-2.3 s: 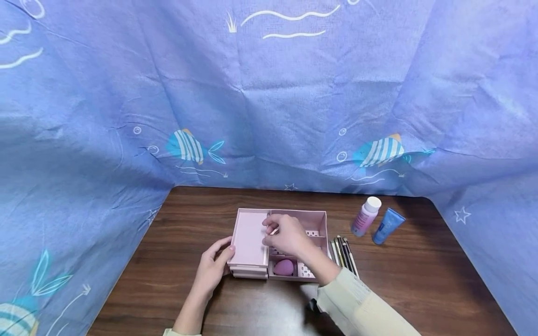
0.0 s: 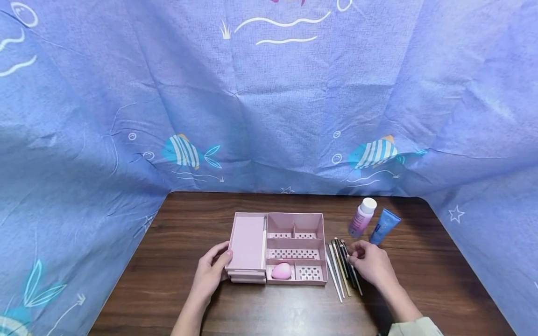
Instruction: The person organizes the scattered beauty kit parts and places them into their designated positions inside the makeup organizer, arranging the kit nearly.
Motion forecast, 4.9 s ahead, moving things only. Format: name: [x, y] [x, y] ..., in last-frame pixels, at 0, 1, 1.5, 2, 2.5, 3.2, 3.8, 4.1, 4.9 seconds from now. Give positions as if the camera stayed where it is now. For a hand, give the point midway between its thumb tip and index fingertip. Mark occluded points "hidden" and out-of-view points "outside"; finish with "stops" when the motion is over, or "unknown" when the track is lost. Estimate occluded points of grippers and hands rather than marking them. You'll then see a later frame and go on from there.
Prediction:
pale pink makeup brush: [353, 269] [353, 266] [354, 265] [350, 256] [340, 246] [316, 230] [286, 228] [273, 228] [257, 235]
right hand: [351, 256] [355, 259] [357, 257] [352, 247] [345, 238] [319, 223] [287, 221] [274, 222] [257, 229]

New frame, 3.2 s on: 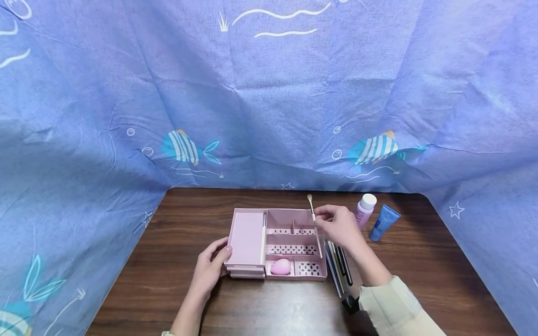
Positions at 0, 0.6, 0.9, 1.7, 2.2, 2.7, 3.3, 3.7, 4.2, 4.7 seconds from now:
pale pink makeup brush: [315, 227] [285, 224] [272, 225] [256, 232] [258, 236] stops
right hand: [318, 219] [286, 218] [273, 219] [256, 226] [259, 227] [254, 231] [253, 233] [256, 232] [268, 233] [293, 234]

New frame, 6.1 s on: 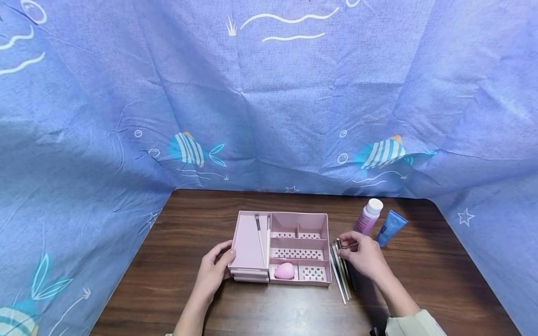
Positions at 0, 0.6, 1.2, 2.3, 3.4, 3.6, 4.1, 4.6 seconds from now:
black makeup brush: [350, 268] [349, 267] [353, 265] [353, 261] [345, 246] [340, 245] [322, 237] [301, 231]
right hand: [341, 248] [349, 259] [353, 261] [354, 253] [345, 238] [341, 236] [323, 230] [301, 223]

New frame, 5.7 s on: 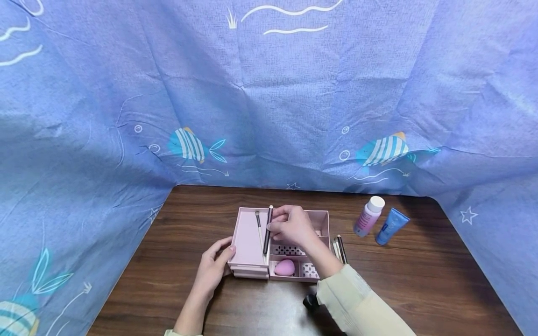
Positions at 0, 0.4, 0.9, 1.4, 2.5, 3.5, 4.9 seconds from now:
right hand: [268, 224] [266, 224] [265, 227] [264, 228] [302, 231] [328, 239] [345, 254]

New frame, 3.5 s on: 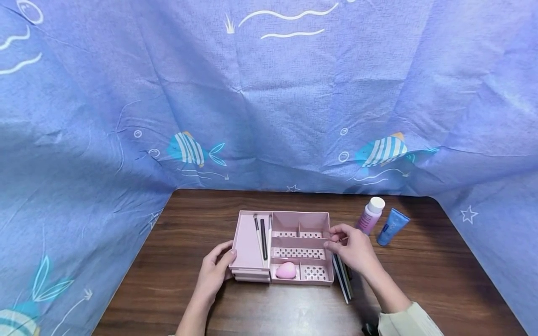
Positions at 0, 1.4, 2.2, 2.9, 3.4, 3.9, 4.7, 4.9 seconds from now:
black makeup brush: hidden [345, 258] [347, 258] [350, 255] [348, 248] [347, 242] [335, 234] [327, 234]
right hand: [329, 240] [346, 255] [350, 258] [353, 255] [350, 247] [349, 242] [335, 234] [328, 233]

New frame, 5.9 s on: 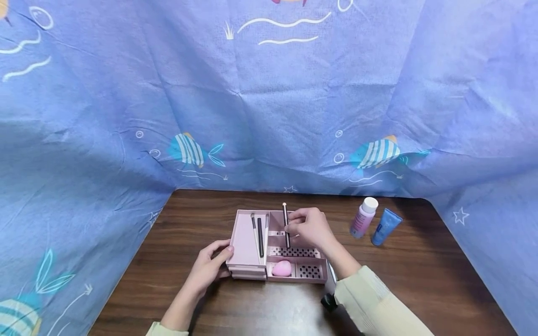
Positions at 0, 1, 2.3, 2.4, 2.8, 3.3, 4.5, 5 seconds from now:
black makeup brush: [287, 226] [260, 229] [238, 236] [238, 236] [238, 237] [240, 236] stops
right hand: [288, 225] [260, 228] [238, 234] [238, 234] [238, 234] [240, 233] [253, 237] [265, 237]

